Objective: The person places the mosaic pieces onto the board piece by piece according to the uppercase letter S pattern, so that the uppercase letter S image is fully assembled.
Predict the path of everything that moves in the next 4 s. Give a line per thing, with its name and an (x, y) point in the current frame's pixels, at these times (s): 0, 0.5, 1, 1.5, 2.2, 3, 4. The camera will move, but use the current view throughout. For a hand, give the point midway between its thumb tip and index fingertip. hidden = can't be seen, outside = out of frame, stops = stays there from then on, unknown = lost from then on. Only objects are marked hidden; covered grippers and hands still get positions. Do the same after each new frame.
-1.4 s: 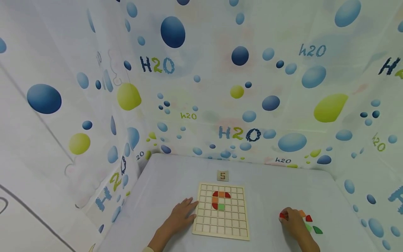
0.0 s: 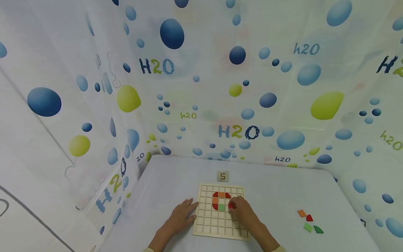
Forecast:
right hand: (224, 208) (220, 214) (220, 215) (220, 215) (265, 201) (294, 214) (293, 215)

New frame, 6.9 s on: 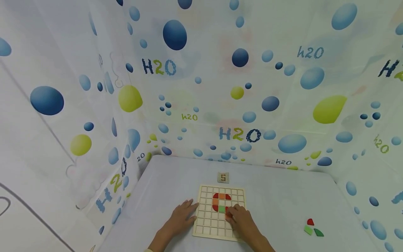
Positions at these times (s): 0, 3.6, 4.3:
dark green quarter-circle mosaic piece: (319, 232) (313, 229) (248, 217)
right hand: (221, 217) (303, 230) (241, 218)

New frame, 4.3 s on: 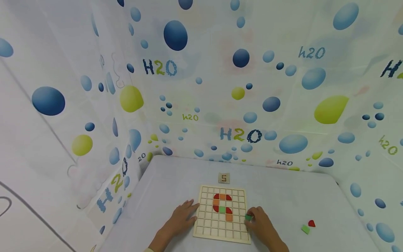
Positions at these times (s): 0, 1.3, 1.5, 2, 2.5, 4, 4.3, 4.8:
dark green quarter-circle mosaic piece: (249, 218) (229, 224) stops
light green square mosaic piece: (305, 229) (305, 229) (305, 229) (305, 229) hidden (303, 228) (297, 225) (274, 215)
right hand: (241, 219) (224, 225) (224, 225) (229, 221) (275, 212) (298, 230) (292, 226) (268, 217)

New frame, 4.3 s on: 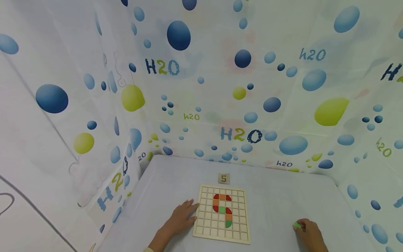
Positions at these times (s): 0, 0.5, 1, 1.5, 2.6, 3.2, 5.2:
light green square mosaic piece: (297, 225) (274, 216) (244, 213) (225, 221) (222, 223) stops
right hand: (292, 227) (268, 217) (237, 214) (218, 222) (214, 225) (214, 225) (306, 225)

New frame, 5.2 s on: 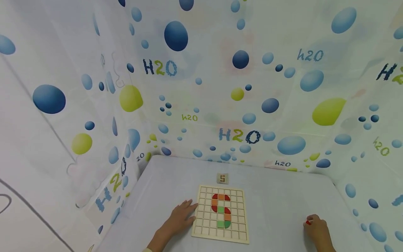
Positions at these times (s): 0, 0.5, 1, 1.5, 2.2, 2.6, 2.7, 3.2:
red quarter-circle mosaic piece: (309, 222) (305, 221) (301, 220) (257, 208) (214, 217) (213, 222) stops

